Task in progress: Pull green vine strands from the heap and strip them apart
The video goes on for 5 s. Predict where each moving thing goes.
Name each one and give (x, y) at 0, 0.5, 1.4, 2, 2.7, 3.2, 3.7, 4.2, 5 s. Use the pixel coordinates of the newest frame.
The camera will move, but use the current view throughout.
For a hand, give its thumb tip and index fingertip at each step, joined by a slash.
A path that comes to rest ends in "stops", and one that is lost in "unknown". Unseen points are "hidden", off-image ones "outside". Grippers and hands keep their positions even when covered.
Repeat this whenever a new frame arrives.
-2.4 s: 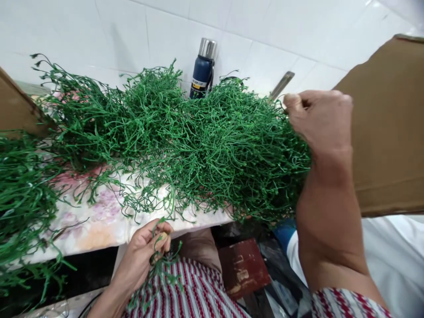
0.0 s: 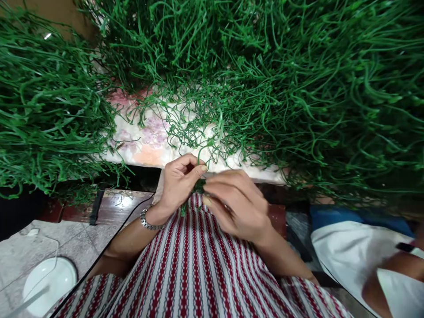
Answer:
green vine sprig with tangled strands: (200, 172) (200, 176) (206, 173) (200, 177) (200, 181) (198, 183) (197, 185) (196, 173) (203, 172)
left hand: (207, 166)/(200, 170) (207, 165)/(199, 170) (212, 170)/(206, 172) (206, 166)/(198, 167) (205, 175)/(199, 179) (203, 184)/(199, 188) (193, 168)/(187, 174) (194, 173)/(193, 176) (191, 207)/(206, 200)
right hand: (209, 197)/(205, 189) (206, 184)/(200, 178) (209, 177)/(209, 178) (207, 181)/(213, 190) (209, 195)/(202, 199) (213, 202)/(214, 208) (254, 196)/(247, 203) (218, 200)/(216, 176) (205, 174)/(202, 166)

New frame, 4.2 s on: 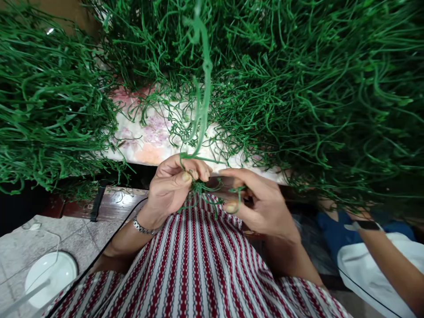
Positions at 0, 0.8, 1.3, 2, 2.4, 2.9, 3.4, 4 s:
green vine sprig with tangled strands: (197, 172) (205, 171) (190, 177) (200, 193) (192, 200) (198, 192) (194, 189) (202, 196)
left hand: (195, 172)/(194, 176) (192, 208)/(207, 200) (185, 168)/(186, 169) (195, 190)/(203, 188) (175, 199)/(180, 208) (191, 180)/(191, 183) (158, 172)/(164, 173) (196, 172)/(196, 177)
right hand: (219, 201)/(217, 176) (206, 173)/(203, 165) (204, 191)/(198, 178) (202, 195)/(204, 193) (227, 203)/(237, 213) (191, 195)/(191, 176) (221, 196)/(230, 208) (184, 200)/(191, 197)

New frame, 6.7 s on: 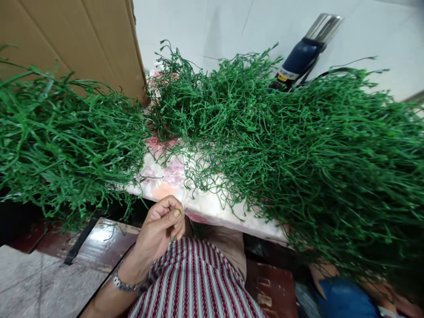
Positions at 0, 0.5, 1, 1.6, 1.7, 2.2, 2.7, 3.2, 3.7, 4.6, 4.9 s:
green vine sprig with tangled strands: (175, 235) (172, 222) hidden hidden hidden hidden hidden hidden hidden hidden hidden
tangled bunch of green vine strands: hidden hidden hidden (195, 177) (197, 179) (216, 192) (210, 205) (231, 202) (269, 218) (217, 217) (220, 217)
left hand: (180, 209)/(180, 213) (154, 194)/(160, 196) (159, 188)/(164, 192) (186, 184)/(191, 175) (190, 183)/(193, 179) (190, 183)/(194, 187) (212, 195)/(213, 186) (202, 194)/(210, 177) (203, 176)/(203, 174) (204, 213)/(208, 212) (208, 216)/(217, 205)

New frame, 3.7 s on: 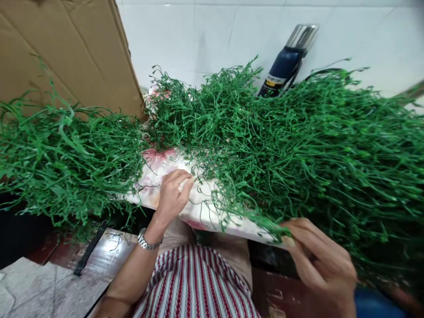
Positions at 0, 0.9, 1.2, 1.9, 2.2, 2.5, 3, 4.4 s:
tangled bunch of green vine strands: (255, 218) (204, 220) (207, 220) (202, 231) (203, 224) (204, 222) (203, 227) (203, 230)
left hand: (191, 181)/(193, 180) (192, 217)/(196, 216) (195, 219)/(203, 209) (198, 216)/(199, 217) (195, 215)/(196, 214) (198, 216)/(199, 218) (204, 221)/(205, 224) (198, 217)/(199, 223)
right hand: (281, 237)/(278, 236) (220, 222)/(218, 211) (222, 223)/(219, 221) (209, 230)/(208, 211) (226, 228)/(228, 210) (214, 222)/(213, 217) (207, 230)/(206, 215) (213, 226)/(213, 227)

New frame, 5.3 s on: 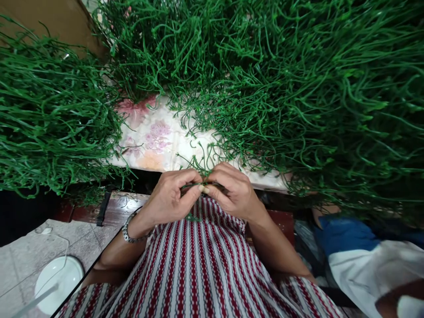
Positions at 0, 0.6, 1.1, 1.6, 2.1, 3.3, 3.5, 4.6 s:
tangled bunch of green vine strands: (201, 186) (195, 194) (195, 208) (189, 203) (194, 205) (191, 191) (194, 188) (200, 188)
left hand: (200, 185)/(198, 191) (203, 191)/(191, 197) (207, 207)/(190, 212) (198, 194)/(186, 203) (199, 197)/(196, 205) (194, 165)/(191, 171) (194, 157)/(191, 165) (195, 157)/(192, 164)
right hand: (203, 188)/(205, 185) (208, 189)/(205, 191) (202, 211)/(214, 216) (225, 191)/(217, 182) (205, 197)/(206, 194) (236, 168)/(231, 171) (234, 163)/(230, 165) (202, 174)/(205, 183)

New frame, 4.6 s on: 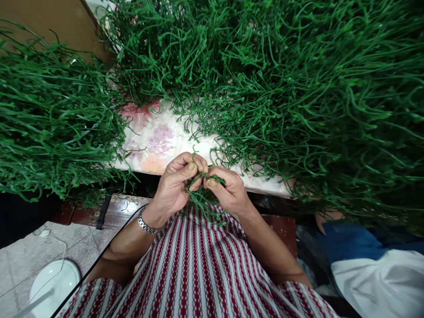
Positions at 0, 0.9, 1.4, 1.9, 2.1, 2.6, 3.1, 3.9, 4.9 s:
tangled bunch of green vine strands: (204, 194) (198, 202) (202, 188) (204, 182) (206, 184) (208, 182) (210, 179) (210, 200) (197, 219)
left hand: (200, 163)/(197, 170) (201, 162)/(193, 168) (210, 157)/(206, 165) (217, 151)/(212, 158) (219, 151)/(212, 159) (220, 156)/(219, 156) (212, 177)/(207, 180) (204, 198)/(198, 209) (182, 216)/(181, 231)
right hand: (206, 180)/(209, 189) (214, 200)/(215, 205) (246, 174)/(239, 180) (225, 180)/(221, 180) (221, 180)/(222, 179) (217, 173)/(209, 168) (215, 175)/(211, 166) (222, 198)/(219, 204) unknown

